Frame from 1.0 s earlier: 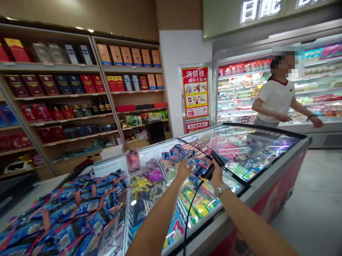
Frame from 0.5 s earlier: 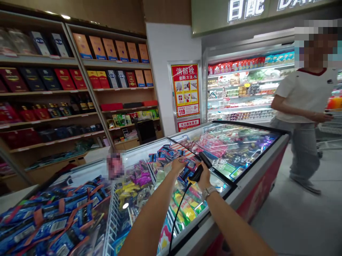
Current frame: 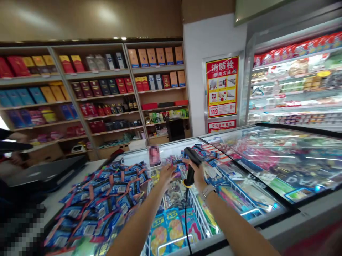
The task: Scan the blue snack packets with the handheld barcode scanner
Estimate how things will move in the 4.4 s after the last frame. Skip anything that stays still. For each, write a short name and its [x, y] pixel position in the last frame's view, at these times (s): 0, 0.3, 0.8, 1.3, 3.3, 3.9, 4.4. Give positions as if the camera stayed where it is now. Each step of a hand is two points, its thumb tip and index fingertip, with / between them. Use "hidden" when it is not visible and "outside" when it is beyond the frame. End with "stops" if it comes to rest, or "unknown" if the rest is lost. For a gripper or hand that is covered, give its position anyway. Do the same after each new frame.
black and yellow barcode scanner: [191, 165] [176, 175] [176, 185] [164, 179] [174, 182] [175, 185] [168, 182]
blue snack packet: [180, 170] [154, 172] [154, 175] [146, 174] [154, 178] [155, 175] [148, 178]
right hand: [189, 160]/[187, 161] [171, 170]/[174, 174] [168, 183]/[173, 189] [160, 172]/[159, 175] [167, 182]/[172, 188] [168, 187]/[174, 194] [164, 176]/[163, 178]

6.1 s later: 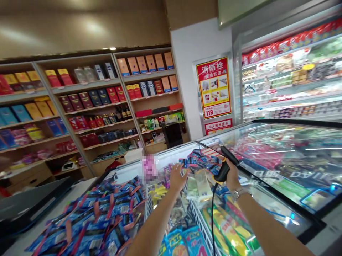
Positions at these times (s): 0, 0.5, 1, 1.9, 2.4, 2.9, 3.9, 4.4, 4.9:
black and yellow barcode scanner: hidden [221, 163] [216, 166] [204, 176] [171, 202] [171, 206] [168, 210] [168, 212] [144, 203]
blue snack packet: hidden hidden [202, 168] [186, 172] [152, 203] [150, 198] [147, 196] [143, 196] [119, 195]
left hand: [187, 172]/[184, 164] [201, 155]/[200, 150] [206, 171]/[203, 162] [186, 174]/[195, 171] [151, 200]/[154, 198] [151, 200]/[150, 199] [145, 198]/[143, 210] [143, 199]/[142, 212] [114, 196]/[114, 194]

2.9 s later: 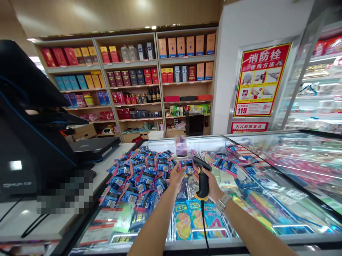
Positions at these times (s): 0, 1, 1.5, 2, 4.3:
black and yellow barcode scanner: [203, 176] [203, 176] [203, 177] [186, 165] [225, 164]
blue snack packet: [185, 165] [181, 163] [179, 162] [165, 154] hidden
left hand: [187, 167]/[183, 166] [181, 164]/[177, 172] [180, 164]/[176, 173] [162, 154]/[160, 153] [208, 159]/[201, 158]
right hand: [200, 168]/[199, 166] [198, 178]/[205, 188] [197, 179]/[203, 188] [184, 157]/[180, 158] [223, 157]/[222, 157]

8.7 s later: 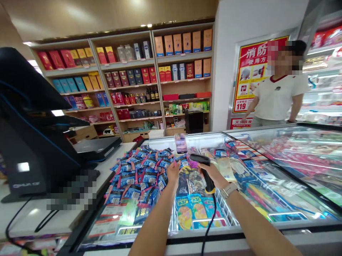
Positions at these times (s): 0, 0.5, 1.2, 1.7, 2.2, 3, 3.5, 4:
black and yellow barcode scanner: [204, 169] [200, 172] [180, 161] [145, 172] [168, 162] [236, 155] [230, 155] [200, 164]
blue snack packet: [182, 162] [174, 160] [162, 158] hidden hidden hidden hidden hidden
right hand: [196, 164]/[199, 169] [195, 175]/[201, 180] [178, 154]/[175, 154] [143, 164]/[141, 164] [166, 156]/[164, 155] [235, 148]/[233, 149] [229, 149]/[227, 149] [196, 156]/[197, 162]

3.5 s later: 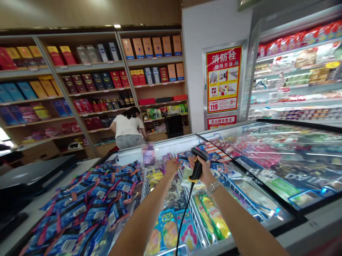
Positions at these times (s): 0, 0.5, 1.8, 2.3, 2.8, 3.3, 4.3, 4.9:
black and yellow barcode scanner: [198, 164] [162, 182] [139, 188] [89, 205] [120, 184] [223, 165] [186, 175] [164, 185]
blue snack packet: hidden hidden hidden hidden hidden hidden [170, 172] [145, 178]
right hand: [196, 157]/[194, 157] [157, 173]/[160, 180] [136, 179]/[135, 181] [86, 193]/[83, 198] [119, 174]/[117, 176] [222, 158]/[222, 160] [184, 168]/[182, 168] [158, 187]/[162, 190]

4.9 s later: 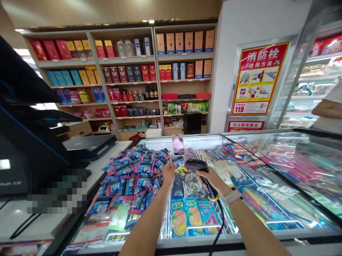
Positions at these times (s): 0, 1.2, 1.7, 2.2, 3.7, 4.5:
black and yellow barcode scanner: [200, 171] [190, 165] [150, 165] [187, 160] [223, 163] [209, 172]
blue snack packet: [177, 162] hidden [136, 163] hidden hidden hidden
blue snack packet: hidden hidden hidden hidden [200, 162] [186, 162]
right hand: [195, 171]/[197, 175] [186, 159]/[182, 159] [149, 158]/[146, 158] [185, 154]/[183, 154] [220, 156]/[218, 159] [203, 168]/[206, 174]

